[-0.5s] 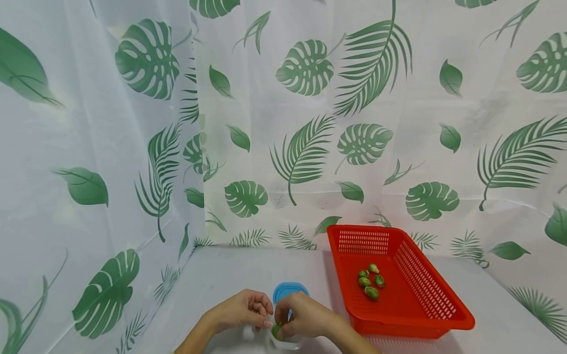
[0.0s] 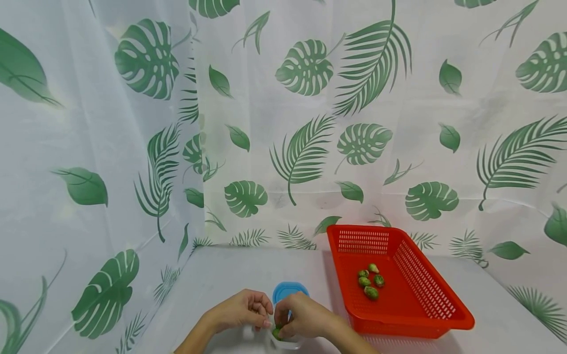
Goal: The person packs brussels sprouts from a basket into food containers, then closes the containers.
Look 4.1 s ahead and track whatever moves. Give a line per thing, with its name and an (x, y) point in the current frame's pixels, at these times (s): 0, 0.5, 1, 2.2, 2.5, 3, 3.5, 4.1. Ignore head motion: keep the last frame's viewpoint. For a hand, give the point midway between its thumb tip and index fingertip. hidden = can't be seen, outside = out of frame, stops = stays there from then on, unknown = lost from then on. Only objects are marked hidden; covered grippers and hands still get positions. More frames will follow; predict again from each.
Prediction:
right hand: (287, 330) (287, 329) (289, 323) (298, 291) (301, 281) (305, 263) (313, 247) (327, 235)

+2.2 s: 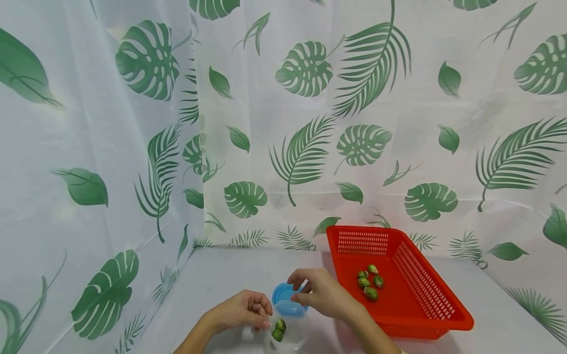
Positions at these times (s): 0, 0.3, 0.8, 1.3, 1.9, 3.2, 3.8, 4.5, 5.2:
right hand: (298, 291) (301, 281) (305, 263) (312, 248) (326, 235) (345, 224) (355, 232) (367, 244) (373, 251)

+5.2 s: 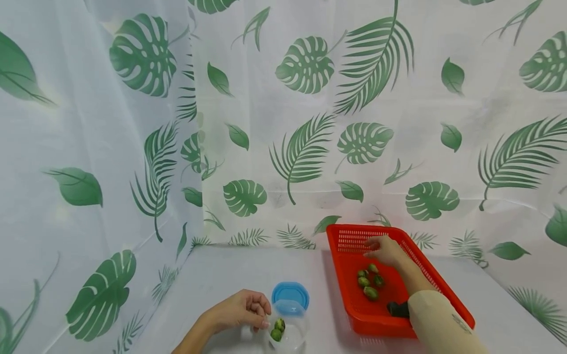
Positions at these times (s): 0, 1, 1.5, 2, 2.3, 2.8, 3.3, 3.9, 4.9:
pale green brussels sprout: (373, 268) (373, 268) (373, 268) (372, 270) (373, 271) (373, 271) (374, 271) (372, 267) (362, 251)
right hand: (373, 250) (378, 263) (377, 266) (380, 268) (380, 269) (381, 269) (381, 269) (379, 264) (367, 249)

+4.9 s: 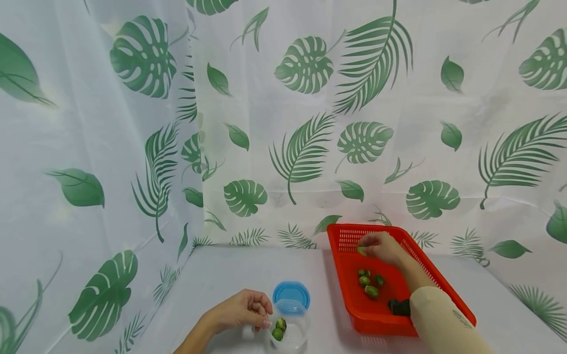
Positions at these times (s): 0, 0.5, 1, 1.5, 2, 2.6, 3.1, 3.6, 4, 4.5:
pale green brussels sprout: (362, 251) (353, 242) (341, 232) (332, 231) (323, 234) (314, 240) (306, 247) (302, 252) (298, 260) (293, 273)
right hand: (368, 248) (359, 240) (349, 230) (341, 229) (333, 232) (323, 238) (315, 245) (310, 250) (306, 257) (301, 270)

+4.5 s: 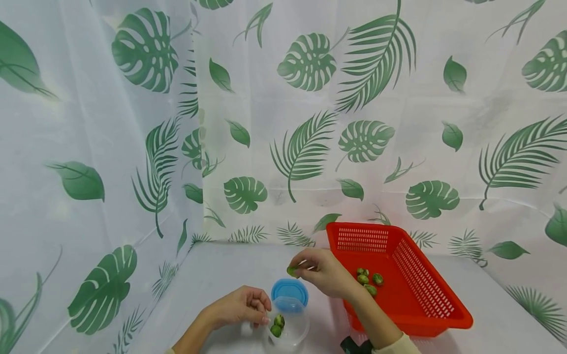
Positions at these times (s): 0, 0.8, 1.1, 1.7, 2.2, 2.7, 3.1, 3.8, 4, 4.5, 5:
pale green brussels sprout: (292, 270) (291, 282) (291, 284) (289, 289) (288, 294) (288, 302) (287, 311) (287, 322) (287, 326) (287, 333) (286, 335)
right hand: (301, 268) (300, 280) (300, 281) (298, 286) (296, 291) (296, 299) (296, 308) (296, 317) (296, 321) (294, 327) (294, 330)

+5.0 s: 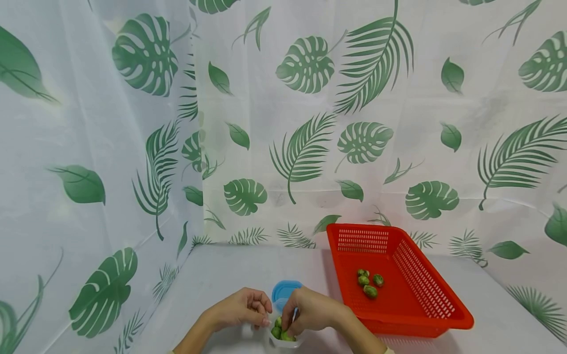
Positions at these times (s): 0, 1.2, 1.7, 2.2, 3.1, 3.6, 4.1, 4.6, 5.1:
right hand: (295, 332) (293, 326) (291, 301) (296, 277) (306, 254) (316, 242) (331, 234) (344, 228) (352, 229)

